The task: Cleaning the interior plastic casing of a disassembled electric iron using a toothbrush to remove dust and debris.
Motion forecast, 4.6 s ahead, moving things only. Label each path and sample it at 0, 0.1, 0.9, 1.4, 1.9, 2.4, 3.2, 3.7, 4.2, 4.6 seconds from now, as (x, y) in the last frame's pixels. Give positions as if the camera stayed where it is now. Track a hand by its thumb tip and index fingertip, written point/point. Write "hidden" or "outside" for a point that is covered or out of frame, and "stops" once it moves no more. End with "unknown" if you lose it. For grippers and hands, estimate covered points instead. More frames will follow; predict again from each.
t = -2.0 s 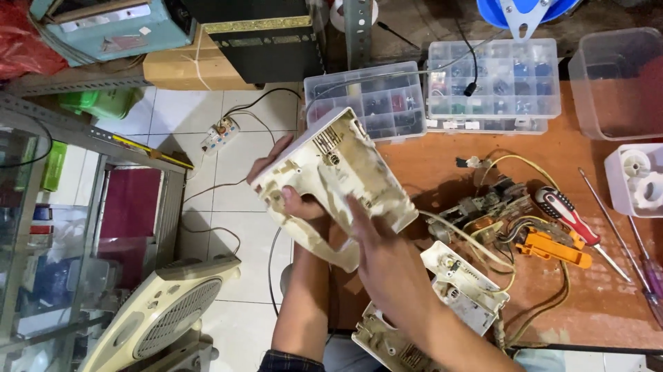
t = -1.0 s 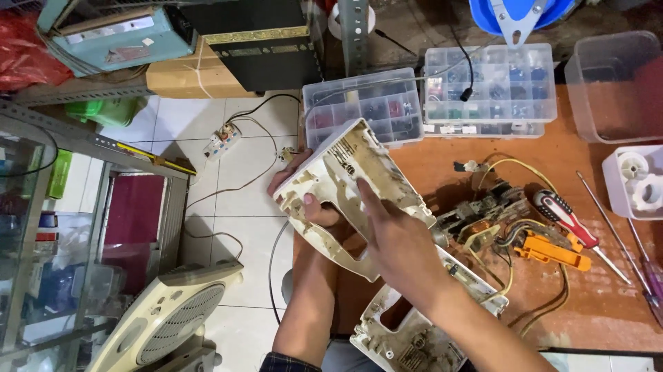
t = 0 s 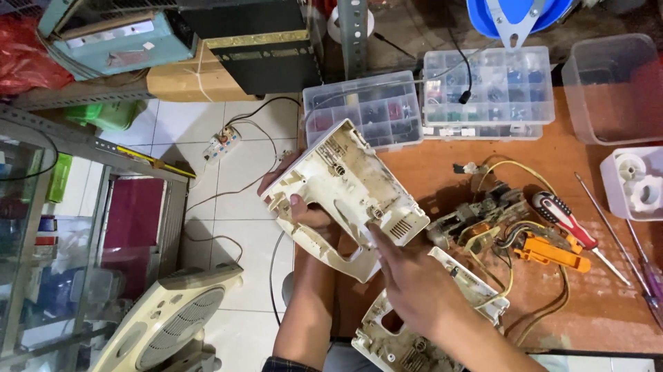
white plastic casing half with handle: (344, 196) (344, 196) (349, 211) (351, 212) (349, 216) (351, 221) (348, 233) (350, 226) (358, 232) (356, 231)
white toothbrush: (367, 229) (380, 202) (388, 205) (395, 201) (389, 199) (380, 192) (383, 169) (393, 182) (405, 202) (397, 180)
left hand: (305, 187)/(287, 170) (306, 188)/(288, 172) (299, 179)/(288, 164) (295, 178)/(294, 165) (295, 198)/(301, 188) (319, 185)/(305, 170) (345, 160)/(342, 163) (364, 146)/(358, 156) (374, 148)/(358, 161) (375, 149)/(361, 164)
right hand: (383, 261)/(376, 224) (403, 239)/(390, 193) (412, 241)/(391, 220) (421, 233)/(402, 221) (420, 232)/(385, 193) (408, 213)/(386, 201) (407, 177)/(396, 181) (431, 201)/(415, 192) (451, 194)/(409, 194) (447, 187)/(409, 183)

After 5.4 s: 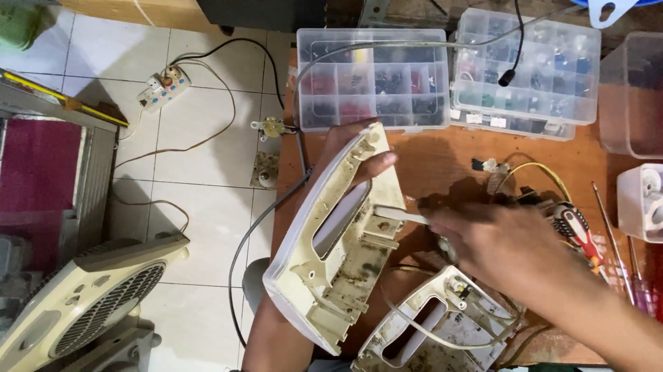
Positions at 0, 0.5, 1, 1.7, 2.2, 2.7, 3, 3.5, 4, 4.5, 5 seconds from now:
white plastic casing half with handle: (337, 240) (342, 244) (340, 246) (309, 225) (295, 205) (309, 197) (312, 194) (326, 193) (331, 188) (325, 186) (325, 181)
white toothbrush: (416, 218) (454, 215) (444, 244) (449, 231) (437, 243) (432, 248) (449, 239) (415, 251) (460, 247) (460, 246) (424, 240)
left hand: (394, 162)/(373, 144) (398, 163)/(367, 171) (391, 157)/(368, 167) (325, 135)/(324, 142) (316, 122)/(326, 124) (307, 138)/(319, 141) (312, 168)/(323, 171) (300, 179)/(309, 183) (299, 178)/(308, 182) (297, 177)/(306, 182) (302, 179)/(310, 184)
right hand: (464, 240)/(429, 221) (494, 237)/(462, 218) (464, 270)/(455, 247) (475, 270)/(466, 243) (471, 264)/(460, 247) (491, 259)/(466, 254) (482, 242)/(471, 247) (442, 263)/(436, 255) (481, 258)/(473, 249) (496, 258)/(485, 248) (458, 250)/(452, 248)

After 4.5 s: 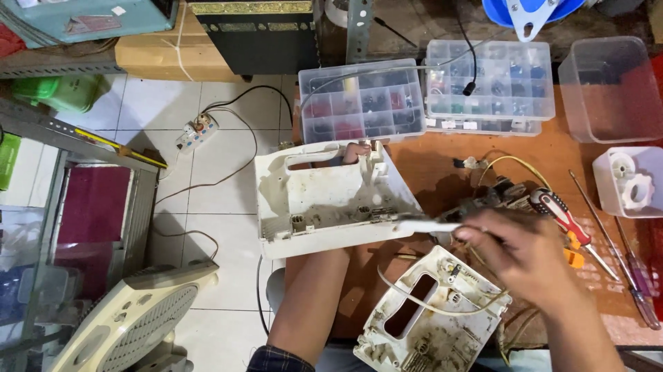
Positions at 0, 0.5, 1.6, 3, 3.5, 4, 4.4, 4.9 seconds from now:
white plastic casing half with handle: (331, 199) (331, 195) (341, 216) (349, 200) (369, 218) (368, 217) (366, 218) (378, 209)
white toothbrush: (435, 226) (404, 223) (450, 204) (372, 248) (391, 245) (378, 278) (394, 234) (367, 305)
left hand: (307, 193)/(315, 197) (311, 195)/(318, 199) (310, 198)/(315, 203) (314, 198)/(316, 203) (319, 192)/(320, 198) (326, 192)/(325, 199) (332, 193)/(329, 199) (344, 181)/(338, 190)
right hand: (463, 232)/(456, 226) (431, 227)/(427, 228) (470, 218)/(465, 216) (406, 254)/(398, 254) (411, 248)/(406, 244) (407, 283)/(404, 283) (421, 256)/(408, 255) (419, 292)/(417, 293)

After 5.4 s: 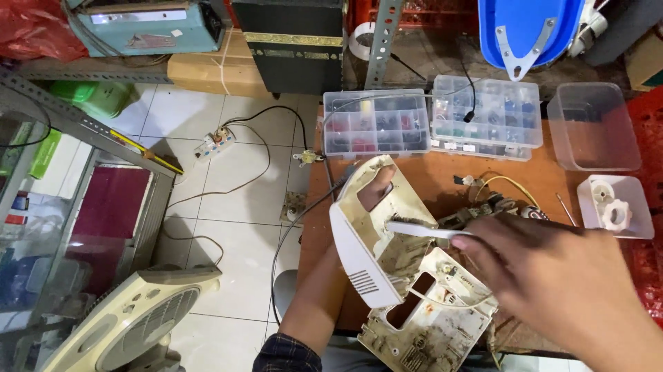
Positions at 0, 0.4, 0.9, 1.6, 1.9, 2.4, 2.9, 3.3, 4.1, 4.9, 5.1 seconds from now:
white plastic casing half with handle: (381, 227) (392, 241) (376, 232) (328, 214) (324, 207) (344, 197) (344, 191) (338, 192) (361, 227) (378, 211) (380, 207)
white toothbrush: (433, 231) (390, 198) (417, 231) (441, 200) (425, 203) (427, 202) (428, 194) (433, 217) (433, 231) (429, 187) (431, 167)
left hand: (386, 172)/(374, 184) (389, 180)/(382, 179) (371, 161)/(366, 166) (378, 176)/(376, 178) (372, 190)/(371, 190) (372, 196)/(373, 194) (369, 196)/(373, 193) (366, 197)/(372, 193) (385, 173)/(399, 165) (361, 166)/(384, 159) (362, 171)/(382, 163)
right hand: (454, 252)/(465, 251) (413, 211)/(416, 217) (443, 248)/(438, 242) (476, 210)/(458, 204) (470, 209)/(442, 207) (465, 194)/(440, 197) (481, 187)/(451, 191) (471, 225)/(452, 213) (450, 263)/(440, 227) (438, 217)/(433, 198) (440, 199)/(436, 174)

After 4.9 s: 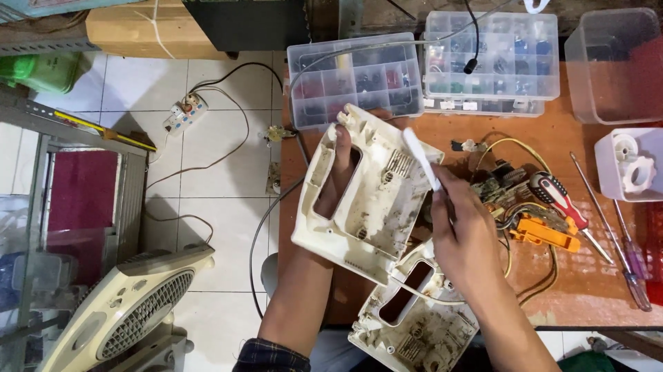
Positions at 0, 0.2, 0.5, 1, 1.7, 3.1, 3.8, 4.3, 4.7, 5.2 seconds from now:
white plastic casing half with handle: (366, 194) (368, 187) (364, 186) (363, 176) (365, 175) (373, 180) (377, 188) (351, 168) (361, 179) (318, 149)
white toothbrush: (425, 165) (427, 141) (420, 135) (406, 192) (403, 210) (414, 158) (411, 173) (390, 180) (396, 194) (463, 219)
left hand: (342, 142)/(369, 130) (344, 145)/(368, 133) (354, 150)/(374, 137) (355, 153)/(374, 96) (362, 153)/(374, 97) (342, 172)/(355, 122) (336, 155)/(361, 91) (330, 147)/(362, 86) (350, 160)/(379, 93) (334, 125)/(302, 53)
right hand: (437, 202)/(430, 178) (439, 182)/(433, 150) (437, 172)/(428, 140) (423, 230)/(416, 186) (419, 250)/(414, 203) (441, 212)/(420, 172) (423, 211)/(411, 173) (388, 215)/(379, 192) (413, 219)/(401, 187) (482, 255)/(466, 221)

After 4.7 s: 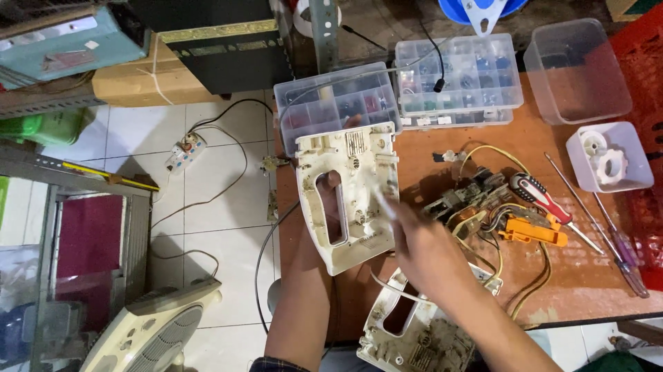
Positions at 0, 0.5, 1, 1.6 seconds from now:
white plastic casing half with handle: (349, 194) (305, 171) (297, 243) (294, 221)
white toothbrush: (384, 205) (447, 221) (438, 236) (445, 235)
left hand: (336, 178)/(357, 116) (316, 148)/(283, 90) (312, 232)/(236, 178) (309, 210)/(234, 155)
right hand: (402, 227)/(388, 198) (468, 253)/(451, 223) (461, 267)/(443, 235) (469, 271)/(451, 235)

